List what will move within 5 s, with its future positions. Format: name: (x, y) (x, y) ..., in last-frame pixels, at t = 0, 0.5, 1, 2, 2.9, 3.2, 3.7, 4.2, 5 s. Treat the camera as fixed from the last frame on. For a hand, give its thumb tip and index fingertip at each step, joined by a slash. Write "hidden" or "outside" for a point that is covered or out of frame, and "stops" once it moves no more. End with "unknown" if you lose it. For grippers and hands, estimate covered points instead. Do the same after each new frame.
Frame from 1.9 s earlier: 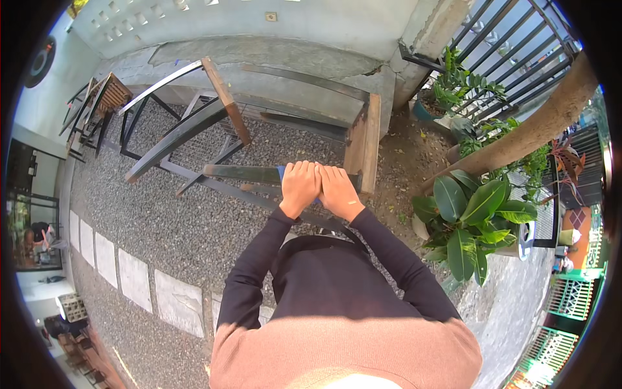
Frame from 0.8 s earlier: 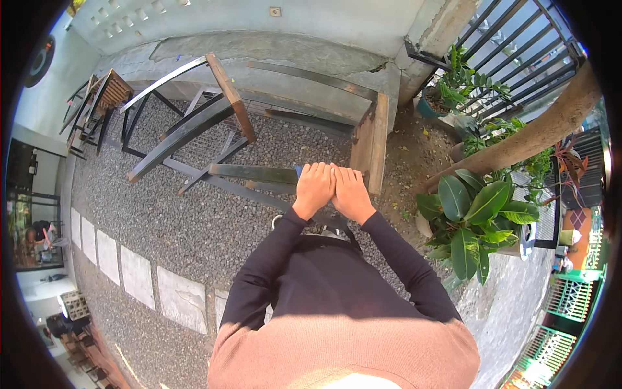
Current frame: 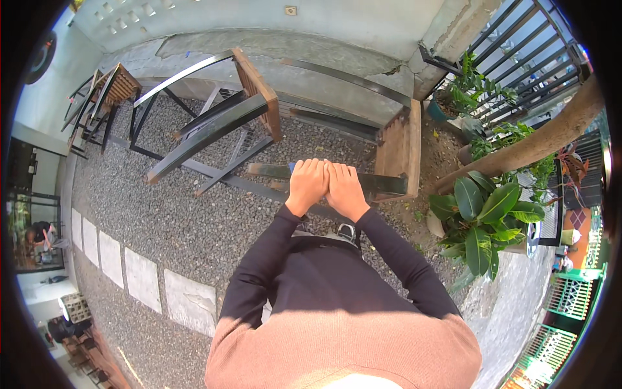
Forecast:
blue sandpaper sheet: (293, 168) (256, 166) (249, 166) (285, 171) (330, 175) (339, 175) (342, 172) (305, 169) (251, 165)
left hand: (326, 167)/(321, 171) (290, 163)/(285, 169) (282, 164)/(279, 169) (322, 164)/(317, 171) (366, 169)/(359, 174) (374, 170)/(368, 176) (377, 173)/(371, 176) (340, 171)/(334, 173) unknown
right hand: (327, 186)/(326, 163) (292, 180)/(290, 158) (286, 182)/(284, 159) (325, 184)/(323, 162) (365, 188)/(366, 166) (374, 189)/(374, 167) (373, 189)/(376, 167) (338, 185)/(339, 164) (289, 177)/(287, 157)

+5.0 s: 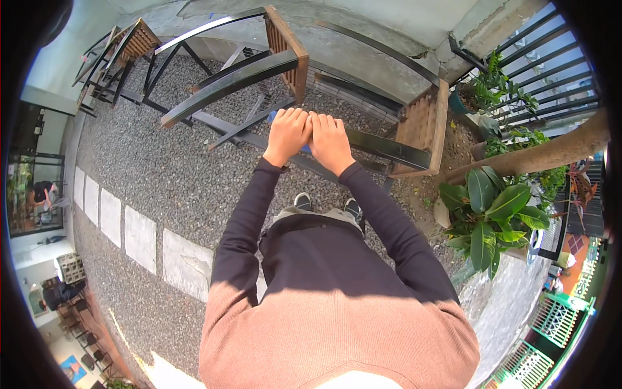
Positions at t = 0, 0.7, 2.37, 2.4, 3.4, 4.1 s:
blue sandpaper sheet: (273, 118) (290, 120) (366, 139) (366, 139) (324, 127) (283, 117)
right hand: (311, 135)/(312, 114) (327, 140)/(328, 118) (396, 163)/(400, 141) (395, 164)/(399, 141) (354, 151)/(359, 128) (317, 140)/(320, 120)

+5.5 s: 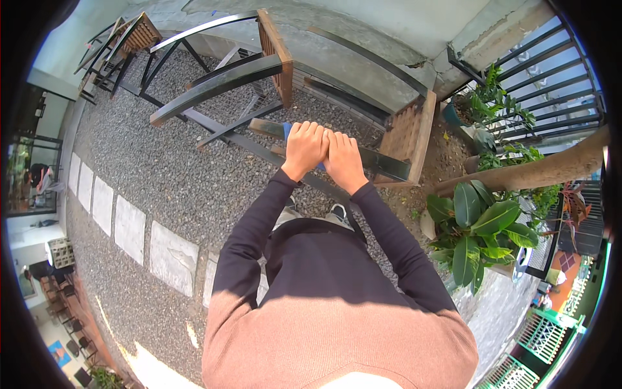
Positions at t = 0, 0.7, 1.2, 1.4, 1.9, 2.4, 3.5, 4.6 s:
blue sandpaper sheet: (288, 130) (321, 140) (349, 150) (351, 150) (343, 146) (302, 133) (251, 124) (281, 131)
left hand: (327, 134)/(320, 138) (359, 144)/(351, 148) (386, 155)/(378, 158) (386, 156)/(379, 157) (376, 158)/(372, 154) (337, 141)/(331, 143) (286, 125)/(282, 128) (322, 132)/(315, 136)
right hand: (324, 154)/(328, 131) (354, 164)/(359, 142) (380, 173)/(385, 153) (381, 174)/(386, 154) (370, 172)/(377, 152) (333, 158)/(338, 136) (288, 143)/(287, 123) (323, 152)/(321, 132)

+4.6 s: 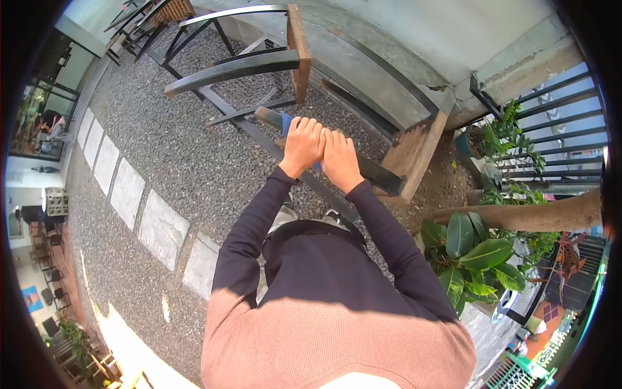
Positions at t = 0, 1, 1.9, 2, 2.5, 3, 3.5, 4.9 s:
blue sandpaper sheet: (287, 124) (334, 147) (335, 146) (329, 143) (296, 124) (275, 115) (259, 111) (312, 137)
left hand: (325, 132)/(318, 135) (372, 159)/(364, 159) (366, 162)/(361, 160) (361, 158)/(356, 157) (328, 138)/(322, 139) (306, 128)/(302, 128) (293, 118)/(288, 121) (352, 148)/(344, 150)
right hand: (323, 153)/(325, 132) (364, 177)/(372, 155) (359, 175)/(369, 156) (353, 172)/(363, 151) (323, 154)/(330, 133) (303, 144)/(310, 124) (292, 138)/(296, 117) (347, 168)/(352, 147)

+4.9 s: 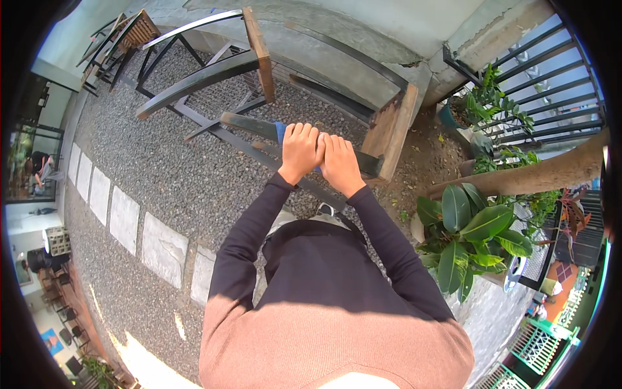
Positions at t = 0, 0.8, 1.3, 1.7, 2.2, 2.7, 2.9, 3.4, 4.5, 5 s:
blue sandpaper sheet: (281, 132) (323, 146) (312, 140) (295, 133) (264, 124) (243, 119) (232, 117) (225, 117) (269, 128) (296, 137)
left hand: (322, 136)/(315, 140) (363, 153)/(354, 153) (348, 150)/(346, 143) (329, 144)/(324, 142) (297, 131)/(291, 133) (273, 123)/(267, 127) (266, 120)/(259, 124) (258, 118)/(251, 122) (307, 133)/(301, 136) (334, 145)/(327, 146)
right hand: (322, 157)/(323, 136) (357, 171)/(363, 149) (342, 167)/(350, 143) (325, 157)/(330, 138) (296, 147)/(298, 130) (273, 141)/(275, 127) (264, 136)/(267, 123) (258, 134)/(260, 122) (305, 148)/(307, 135) (331, 160)/(334, 144)

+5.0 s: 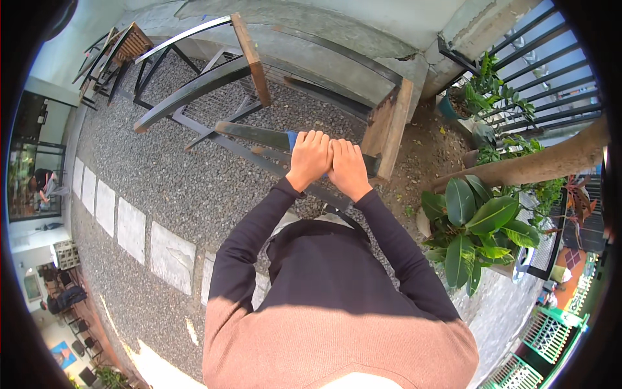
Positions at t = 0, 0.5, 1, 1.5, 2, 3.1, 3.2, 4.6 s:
blue sandpaper sheet: (293, 140) (315, 146) (317, 145) (300, 139) (265, 131) (222, 127) (222, 127) (261, 133)
right hand: (329, 161)/(331, 145) (350, 167)/(352, 149) (350, 168)/(353, 151) (332, 163)/(336, 144) (299, 153)/(301, 138) (257, 143)/(257, 132) (257, 143)/(257, 132) (300, 153)/(300, 138)

